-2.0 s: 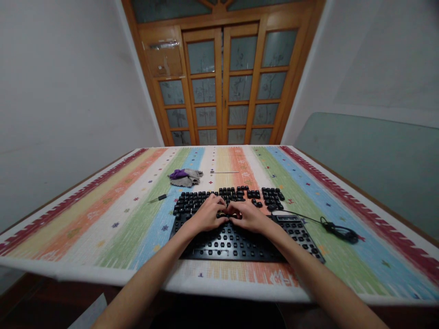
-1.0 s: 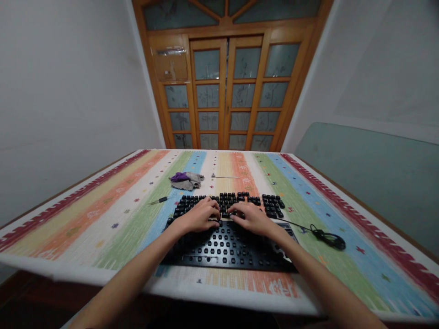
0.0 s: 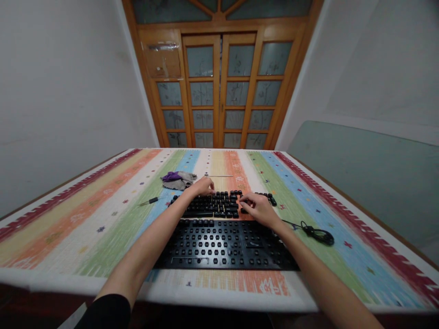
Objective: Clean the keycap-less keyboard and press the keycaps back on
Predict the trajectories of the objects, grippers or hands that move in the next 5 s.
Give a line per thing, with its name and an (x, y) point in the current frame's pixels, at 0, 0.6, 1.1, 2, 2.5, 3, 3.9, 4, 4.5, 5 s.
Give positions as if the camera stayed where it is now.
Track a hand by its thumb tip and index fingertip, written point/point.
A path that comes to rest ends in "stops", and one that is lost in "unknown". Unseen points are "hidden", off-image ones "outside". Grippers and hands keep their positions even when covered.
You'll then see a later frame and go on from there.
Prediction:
black keycap: (212, 192) (220, 214) (219, 220) (220, 220) hidden hidden hidden hidden hidden hidden
black keycap: hidden hidden hidden hidden hidden hidden hidden (216, 193) (226, 210) (224, 218)
left hand: (215, 193)/(213, 193) (219, 217)/(217, 215) (217, 224)/(218, 221) (218, 224)/(218, 225) (220, 213)/(219, 212) (217, 192)/(218, 193) (220, 191)/(219, 190) (219, 192)/(217, 192) (229, 210)/(226, 210) (224, 224)/(225, 219)
right hand: (241, 202)/(239, 205) (222, 218)/(218, 217) (222, 223)/(218, 219) (222, 225)/(219, 228) (227, 215)/(221, 216) (241, 203)/(235, 204) (241, 204)/(236, 207) (241, 203)/(236, 206) (230, 213)/(225, 210) (228, 220)/(223, 216)

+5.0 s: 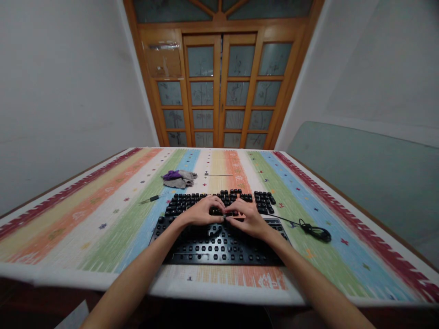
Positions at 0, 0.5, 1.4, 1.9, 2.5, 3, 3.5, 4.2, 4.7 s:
black keycap: hidden hidden hidden hidden (221, 190) (231, 204) (230, 211) (230, 218) (230, 218)
left hand: (224, 221)/(225, 216) (222, 222)/(224, 220) (224, 223)/(224, 223) (221, 189)/(222, 189) (223, 189)/(220, 190) (229, 206)/(228, 206) (231, 211)/(227, 214) (227, 221)/(230, 220) (228, 222)/(230, 222)
right hand: (228, 218)/(224, 214) (228, 221)/(224, 219) (228, 224)/(225, 226) (233, 212)/(232, 215) (234, 209)/(234, 212) (233, 209)/(231, 201) (231, 215)/(229, 213) (233, 222)/(230, 219) (233, 222)/(230, 220)

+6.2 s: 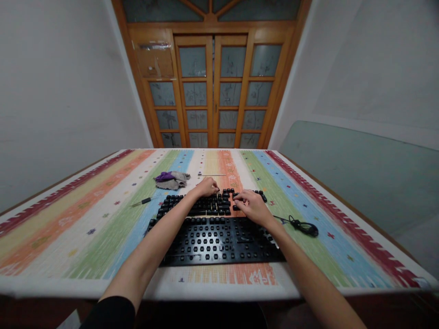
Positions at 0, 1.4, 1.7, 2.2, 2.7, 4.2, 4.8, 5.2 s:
black keycap: (219, 192) (229, 217) (228, 217) (228, 219) (229, 219) hidden hidden hidden
black keycap: (225, 191) (225, 191) (225, 191) (225, 191) (225, 191) (229, 191) (235, 216) (236, 218)
left hand: (220, 190)/(218, 189) (229, 220)/(229, 220) (228, 220)/(228, 220) (228, 222)/(228, 220) (228, 222)/(229, 222) (230, 193)/(229, 193) (235, 222)/(235, 218) (236, 222)/(235, 220)
right hand: (235, 201)/(233, 204) (232, 219)/(230, 219) (232, 220)/(230, 220) (232, 220)/(230, 220) (231, 222)/(229, 221) (240, 203)/(239, 202) (237, 219)/(235, 217) (238, 220)/(237, 220)

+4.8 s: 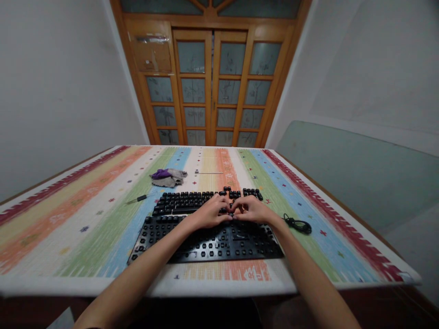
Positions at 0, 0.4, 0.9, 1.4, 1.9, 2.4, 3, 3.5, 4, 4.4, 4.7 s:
black keycap: (225, 188) (225, 188) (225, 188) (225, 188) (225, 188) (225, 188) (227, 187) (235, 206) (237, 215) stops
left hand: (231, 219)/(231, 215) (232, 220)/(231, 218) (231, 219)/(231, 218) (231, 219)/(231, 219) (231, 203)/(229, 203) (227, 186)/(226, 184) (229, 188)/(228, 188) (235, 212)/(235, 211) (237, 219)/(235, 219) stops
right hand: (233, 216)/(231, 214) (234, 218)/(233, 217) (234, 218)/(233, 217) (233, 218)/(234, 220) (237, 207)/(235, 210) (245, 191)/(245, 196) (242, 195)/(241, 195) (238, 212)/(235, 208) (239, 219)/(237, 217) stops

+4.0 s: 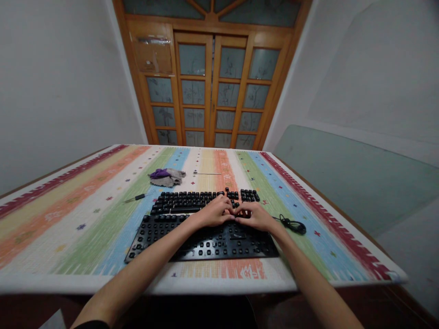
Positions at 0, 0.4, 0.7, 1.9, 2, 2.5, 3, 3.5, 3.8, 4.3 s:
black keycap: (227, 189) (227, 189) (227, 189) (227, 189) (227, 189) (227, 189) (226, 189) (235, 192) (239, 211) (239, 215)
left hand: (235, 219)/(232, 219) (233, 220)/(234, 218) (233, 219)/(235, 218) (233, 220)/(232, 219) (233, 218)/(233, 218) (229, 227)/(236, 223) (234, 234)/(235, 227) (234, 234)/(236, 226) (235, 230)/(236, 225) (238, 232)/(242, 222)
right hand: (236, 219)/(234, 217) (238, 219)/(234, 217) (238, 218)/(235, 217) (237, 220)/(237, 223) (239, 219)/(236, 221) (234, 190)/(231, 189) (228, 189)/(225, 190) (236, 193)/(234, 192) (241, 214)/(240, 211) (241, 217)/(239, 216)

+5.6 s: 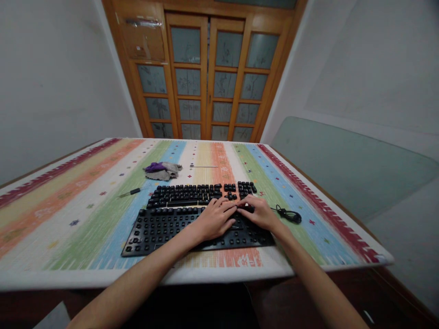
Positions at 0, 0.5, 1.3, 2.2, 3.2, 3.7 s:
black keyboard base: (202, 229) (202, 229) (202, 229) (195, 230) (222, 229) (215, 230)
left hand: (235, 221)/(239, 209) (235, 221)/(241, 209) (239, 227)/(239, 212) (128, 219)/(132, 212) (145, 185)/(150, 185) (161, 186)/(160, 189)
right hand: (238, 209)/(237, 208) (239, 209)/(237, 208) (239, 209)/(236, 208) (249, 246)/(244, 205) (250, 223)/(245, 199) (221, 221)/(216, 199)

